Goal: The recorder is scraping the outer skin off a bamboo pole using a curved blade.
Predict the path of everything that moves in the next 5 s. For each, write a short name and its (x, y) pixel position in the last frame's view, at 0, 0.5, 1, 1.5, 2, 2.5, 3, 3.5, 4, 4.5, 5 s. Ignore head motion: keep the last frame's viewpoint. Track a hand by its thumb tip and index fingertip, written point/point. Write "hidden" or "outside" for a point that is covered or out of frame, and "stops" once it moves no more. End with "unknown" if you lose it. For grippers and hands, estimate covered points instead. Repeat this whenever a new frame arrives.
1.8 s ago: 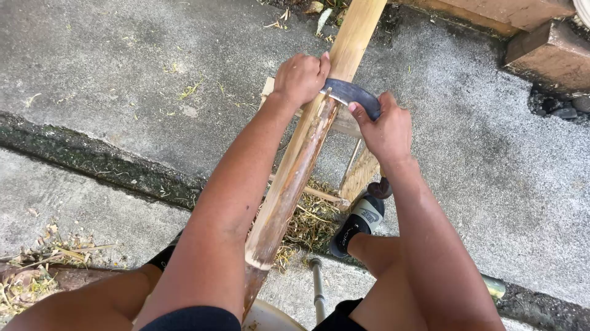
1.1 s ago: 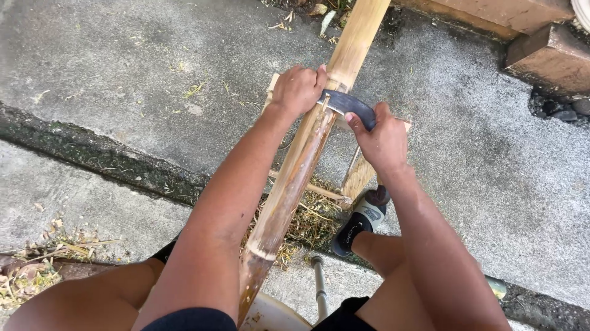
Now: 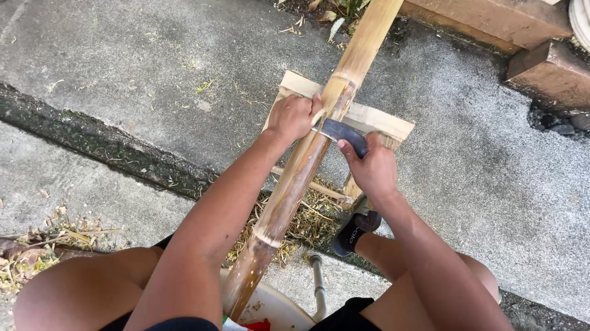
curved blade with wooden handle: (350, 136) (331, 164) (297, 220) (316, 188) (358, 124) (359, 121) (357, 129) (356, 134) (352, 142) (348, 154) (344, 163)
left hand: (319, 95)/(307, 121) (301, 125)/(289, 152) (265, 178)/(251, 203) (290, 146)/(273, 174) (343, 89)/(324, 108) (335, 83)/(322, 109) (330, 90)/(317, 117) (329, 97)/(315, 127) (323, 103)/(310, 135) (318, 116)/(305, 147) (313, 123)/(300, 153)
right hand: (339, 143)/(363, 153) (322, 173)/(344, 181) (288, 230)/(308, 233) (311, 198)/(328, 200) (352, 129)/(374, 146) (349, 126)/(372, 142) (346, 133)/(368, 147) (345, 141)/(367, 153) (341, 148)/(363, 160) (338, 160)/(359, 172) (333, 168)/(354, 177)

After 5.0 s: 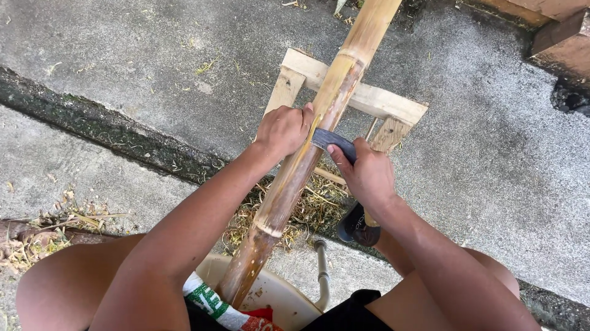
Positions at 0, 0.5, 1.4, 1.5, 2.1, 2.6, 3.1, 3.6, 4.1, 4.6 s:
curved blade with wooden handle: (342, 144) (333, 155) (315, 183) (311, 190) (291, 213) (286, 221) (300, 188) (304, 183) (310, 183) (307, 192)
left hand: (311, 104)/(298, 134) (302, 117)/(292, 146) (284, 145)/(273, 172) (278, 153)/(269, 181) (263, 181)/(254, 200) (257, 188)/(245, 211) (276, 152)/(265, 175) (282, 145)/(270, 171) (288, 144)/(277, 171) (286, 155)/(275, 182)
right hand: (331, 149)/(352, 158) (324, 161)/(344, 170) (304, 189)/(327, 190) (301, 196)/(323, 201) (286, 223)/(307, 223) (280, 231)/(300, 233) (294, 197)/(314, 203) (298, 192)/(319, 195) (303, 191)/(325, 195) (302, 202)/(323, 207)

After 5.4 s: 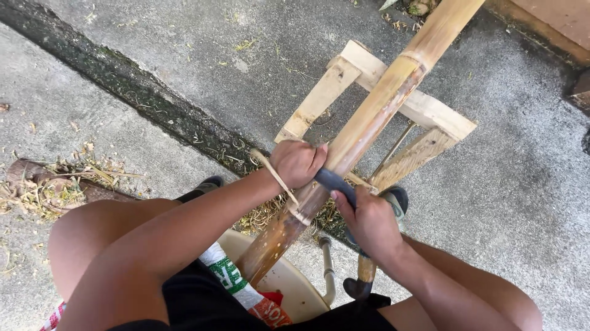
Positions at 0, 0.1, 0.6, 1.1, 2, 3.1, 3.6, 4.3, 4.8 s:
curved blade with wooden handle: (340, 186) (341, 187) (343, 182) (330, 198) (338, 183) (317, 205) (316, 202) (314, 203) (314, 207)
left hand: (327, 147)/(308, 168) (327, 149)/(307, 170) (328, 144)/(309, 168) (311, 162)/(294, 179) (322, 147)/(304, 168) (300, 172)/(285, 191) (303, 172)/(288, 188) (298, 170)/(285, 187) (299, 175)/(286, 189)
right hand: (335, 196)/(355, 204) (337, 196)/(356, 204) (338, 192)/(358, 199) (324, 208)/(344, 216) (331, 193)/(349, 202) (310, 215)/(332, 222) (307, 211)/(327, 216) (306, 213)/(327, 219) (306, 217)/(324, 223)

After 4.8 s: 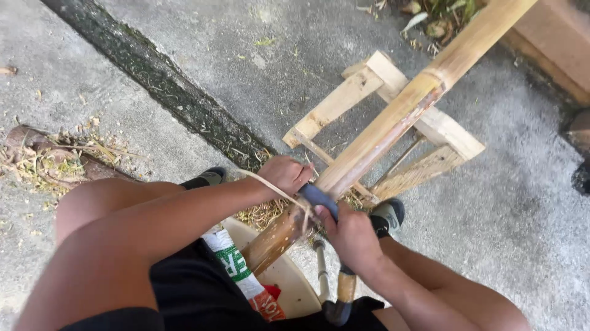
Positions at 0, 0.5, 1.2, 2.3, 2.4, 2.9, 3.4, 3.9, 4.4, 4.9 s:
curved blade with wooden handle: (325, 201) (326, 190) (314, 206) (327, 205) (326, 207) (336, 189) (345, 182) (460, 130) (483, 115) (473, 90)
bamboo pole: (387, 127) (387, 127) (387, 127) (387, 127) (387, 127) (387, 127) (387, 127) (412, 121) (406, 111) (401, 115)
left hand: (313, 168)/(297, 181) (310, 161)/(301, 162) (297, 174)/(276, 195) (309, 166)/(293, 186) (314, 169)/(289, 188) (319, 159)/(294, 182) (335, 150)/(312, 167) (349, 204)/(338, 149) (335, 200)/(327, 143) (341, 203)/(332, 158)
right hand: (320, 210)/(335, 217) (323, 200)/(335, 210) (308, 214)/(318, 212) (320, 213)/(337, 219) (320, 217)/(335, 224) (330, 196)/(346, 207) (340, 189)/(352, 201) (467, 135)/(451, 148) (483, 120)/(465, 127) (482, 95)/(469, 105)

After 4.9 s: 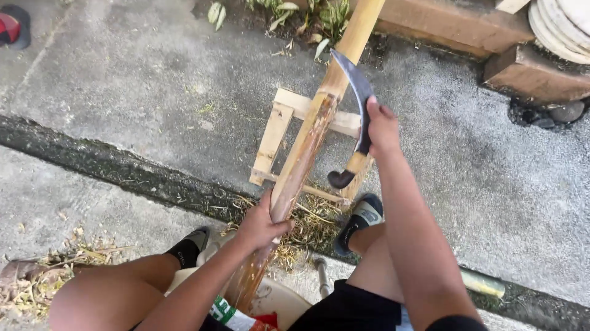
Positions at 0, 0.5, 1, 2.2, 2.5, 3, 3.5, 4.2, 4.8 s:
curved blade with wooden handle: (364, 97) (355, 99) (363, 109) (359, 116) (361, 108) (361, 110) (359, 110) (354, 117) (352, 121)
left hand: (295, 225)/(278, 190) (336, 75)/(325, 74) (355, 80)/(336, 94) (345, 84)/(332, 102) (346, 78)/(331, 101) (344, 81)/(330, 106) (344, 80)/(330, 105) (334, 88)/(321, 113) (333, 94)/(322, 115)
right hand: (372, 98)/(368, 108) (357, 99)/(367, 124) (353, 106)/(369, 124) (349, 111)/(370, 125) (352, 105)/(372, 123) (352, 108)/(371, 123) (351, 107)/(371, 123) (344, 113)/(366, 127) (342, 120)/(363, 134)

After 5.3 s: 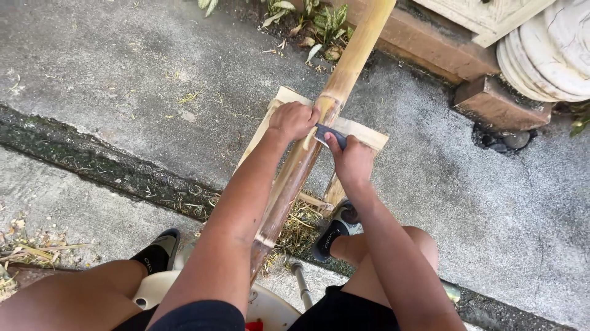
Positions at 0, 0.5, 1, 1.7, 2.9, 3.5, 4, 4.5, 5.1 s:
curved blade with wooden handle: (336, 137) (330, 143) (322, 153) (301, 198) (282, 223) (281, 219) (279, 213) (326, 151) (337, 142)
left hand: (319, 107)/(307, 122) (314, 111)/(301, 129) (305, 123)/(295, 135) (282, 164)/(274, 184) (263, 189)/(253, 211) (264, 185)/(257, 201) (261, 181)/(252, 198) (312, 118)/(299, 132) (325, 110)/(312, 130)
right hand: (326, 136)/(344, 151) (320, 143)/(339, 157) (314, 156)/(333, 169) (292, 201)/(313, 212) (275, 228)/(298, 238) (274, 220)/(297, 229) (275, 220)/(296, 227) (322, 151)/(337, 167) (333, 142)/(348, 158)

